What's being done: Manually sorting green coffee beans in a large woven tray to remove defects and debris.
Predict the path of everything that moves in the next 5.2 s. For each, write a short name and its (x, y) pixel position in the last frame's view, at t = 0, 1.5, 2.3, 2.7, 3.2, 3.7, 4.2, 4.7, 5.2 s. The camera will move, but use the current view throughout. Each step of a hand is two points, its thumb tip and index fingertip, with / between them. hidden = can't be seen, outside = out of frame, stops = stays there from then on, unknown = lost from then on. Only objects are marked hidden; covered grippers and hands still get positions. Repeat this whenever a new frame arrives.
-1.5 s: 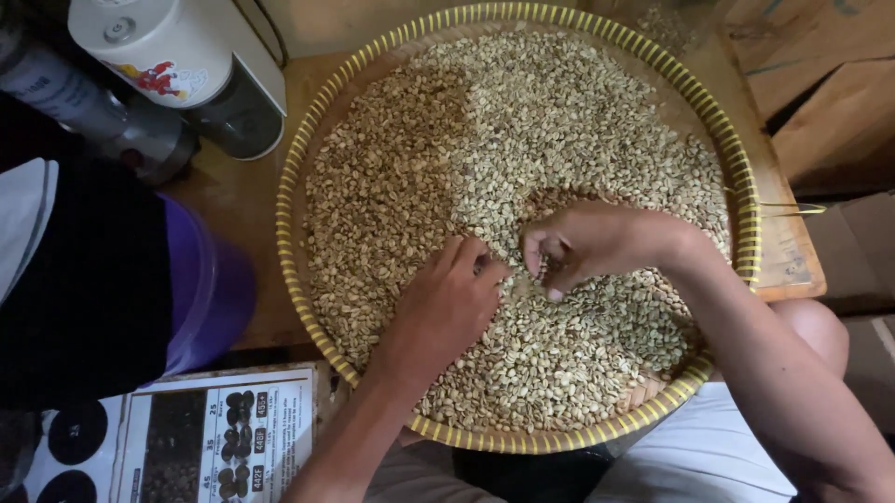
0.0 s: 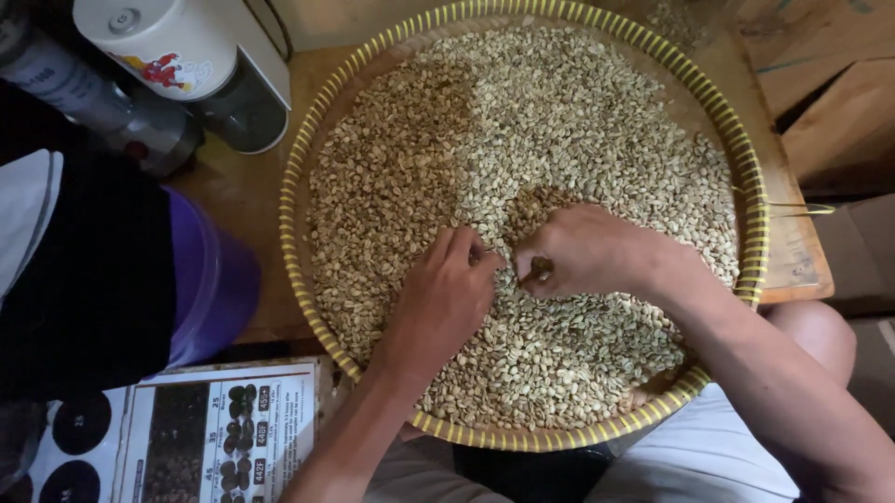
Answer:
left hand: (479, 273)/(493, 269) (502, 296)/(497, 272) (500, 289)/(499, 281) (497, 292)/(500, 281) (487, 277)/(492, 262) (485, 278)/(497, 260) (480, 277)/(494, 274) (471, 270)/(488, 254) (483, 279)/(492, 276)
right hand: (533, 285)/(535, 273) (543, 246)/(529, 240) (554, 268)/(554, 268) (546, 239)/(531, 223) (545, 250)/(531, 235) (549, 228)/(531, 219) (545, 243)/(523, 237) (547, 236)/(519, 229) (550, 240)/(512, 231)

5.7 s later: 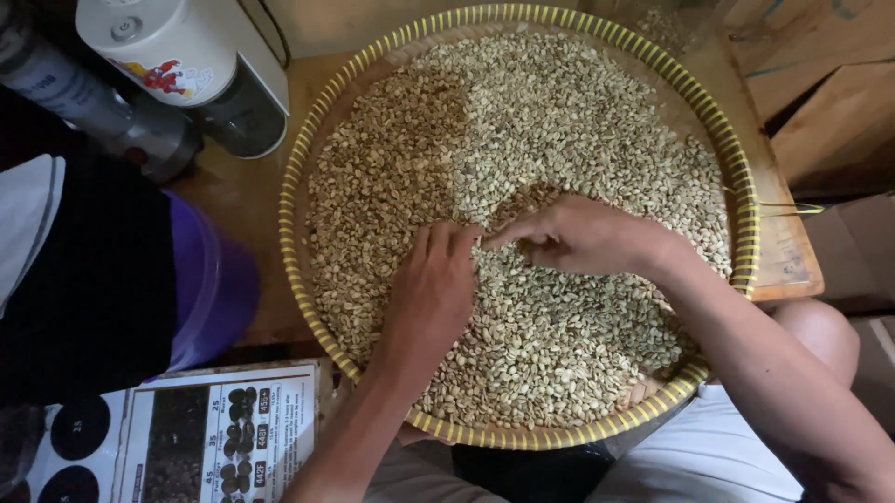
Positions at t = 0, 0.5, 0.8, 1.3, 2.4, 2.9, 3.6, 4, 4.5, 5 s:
small handful of defective coffee beans: hidden hidden hidden hidden hidden (570, 199) (545, 214) (565, 187) hidden hidden
left hand: (458, 260)/(475, 237) (478, 275)/(496, 260) (487, 273)/(491, 265) (484, 275)/(483, 273) (523, 294)/(532, 285) (553, 301)/(558, 290) (505, 221)/(505, 225) (487, 235)/(478, 209) (505, 295)/(497, 242) (499, 307)/(485, 249)
right hand: (533, 252)/(496, 248) (544, 252)/(521, 264) (534, 253)/(509, 251) (520, 277)/(508, 269) (540, 208)/(547, 243) (548, 154)/(555, 192) (539, 163)/(500, 197) (572, 152)/(528, 146) (674, 51)/(650, 22) outside

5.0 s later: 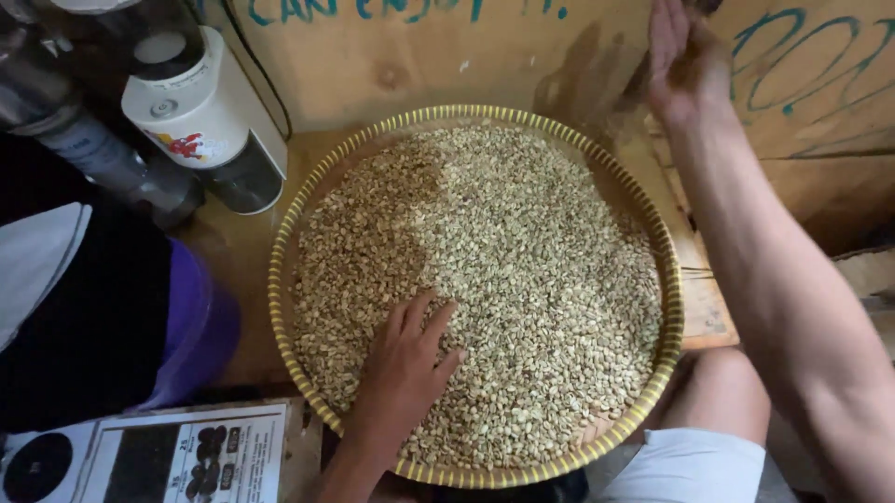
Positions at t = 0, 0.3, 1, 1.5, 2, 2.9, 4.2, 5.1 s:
left hand: (460, 354)/(450, 303) (461, 354)/(449, 305) (458, 349)/(452, 310) (450, 347)/(462, 312) (371, 285)/(368, 263) (457, 289)/(426, 233) (408, 259)/(404, 269) (442, 265)/(408, 225)
right hand: (694, 19)/(674, 1) outside outside (440, 204)/(427, 183) (454, 293)/(463, 313) (436, 304)/(426, 267) (453, 235)/(470, 246) (436, 246)/(447, 197)

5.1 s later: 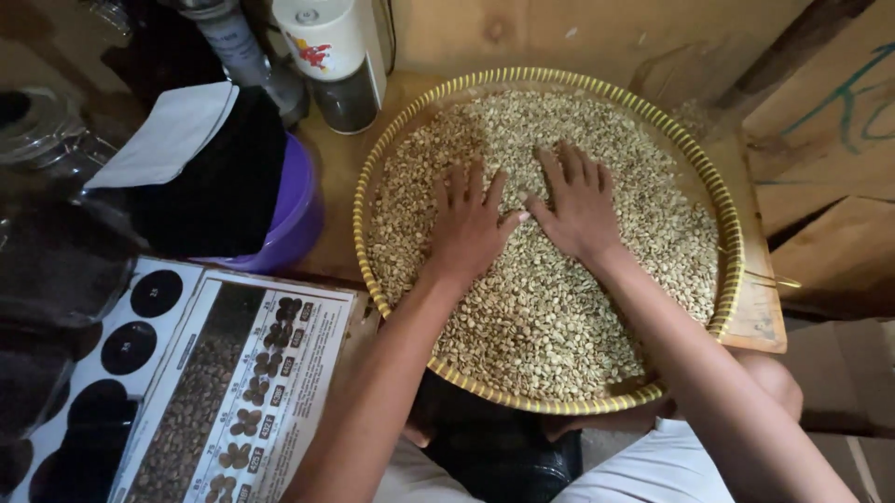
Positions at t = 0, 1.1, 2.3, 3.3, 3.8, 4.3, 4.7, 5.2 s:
left hand: (523, 210)/(499, 167) (510, 209)/(502, 184) (495, 218)/(493, 201) (516, 217)/(528, 202) (514, 236)/(518, 225) (512, 295)/(517, 287) stops
right hand: (523, 191)/(541, 150) (549, 207)/(543, 173) (535, 220)/(536, 192) (573, 234)/(566, 214) (608, 245)/(588, 239) (576, 276)/(577, 258) (571, 298)/(564, 283) (556, 318)/(546, 274)

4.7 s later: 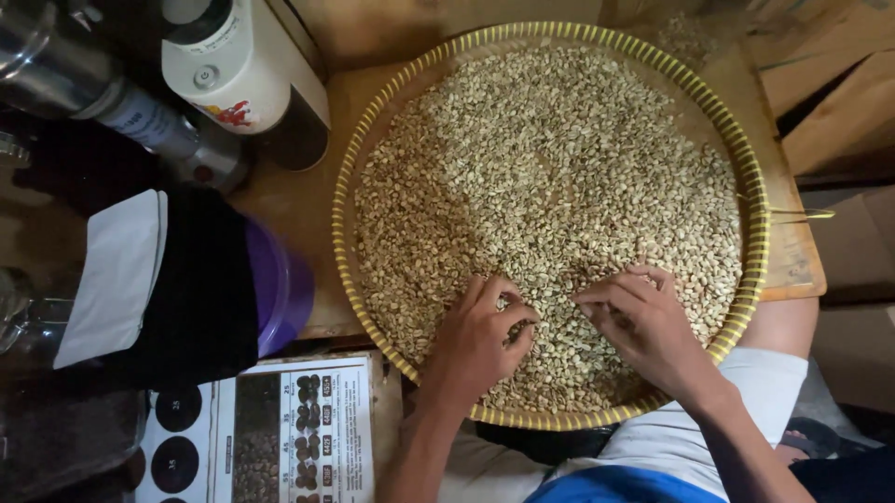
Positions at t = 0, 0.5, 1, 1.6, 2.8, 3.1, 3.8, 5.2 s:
left hand: (524, 326)/(526, 320) (526, 322)/(528, 321) (520, 323)/(530, 316) (524, 314)/(529, 299) (516, 331)/(519, 307) (499, 321)/(509, 307) (487, 315)/(501, 299) (514, 332)/(520, 315)
right hand: (589, 315)/(578, 301) (578, 339)/(556, 299) (602, 315)/(587, 295) (612, 307)/(607, 280) (582, 318)/(567, 315) (583, 318)/(561, 310) (559, 341)/(553, 319) (636, 274)/(620, 258)

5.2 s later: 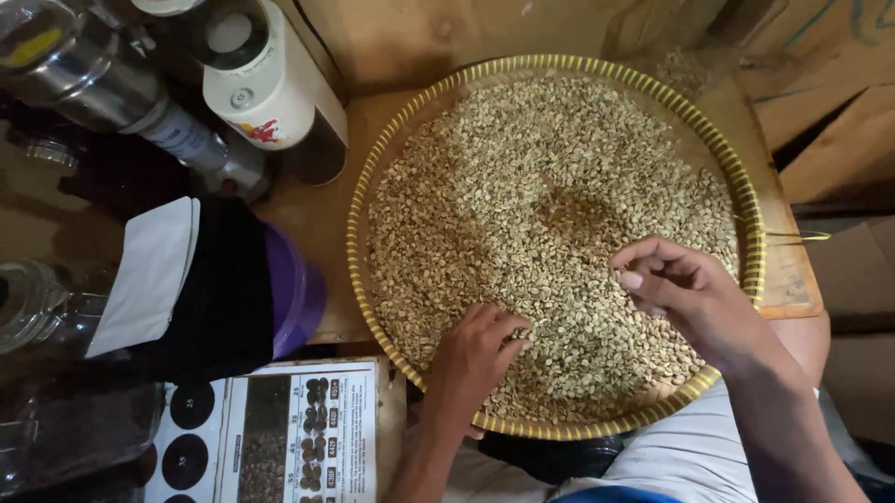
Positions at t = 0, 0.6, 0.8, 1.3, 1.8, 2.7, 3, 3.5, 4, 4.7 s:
left hand: (518, 340)/(523, 324) (527, 341)/(521, 321) (522, 339)/(523, 317) (521, 339)/(522, 317) (523, 341)/(524, 319) (518, 334)/(525, 308) (519, 332)/(527, 310) (510, 322)/(518, 307) (509, 327)/(513, 312) (517, 344)/(524, 330)
right hand: (630, 284)/(615, 269) (599, 295)/(587, 284) (579, 322)/(565, 301) (565, 323)/(559, 310) (646, 278)/(642, 302) (572, 340)/(559, 325) (599, 332)/(586, 333) (569, 380)/(553, 368) (601, 343)/(590, 315) (575, 378)/(558, 360)

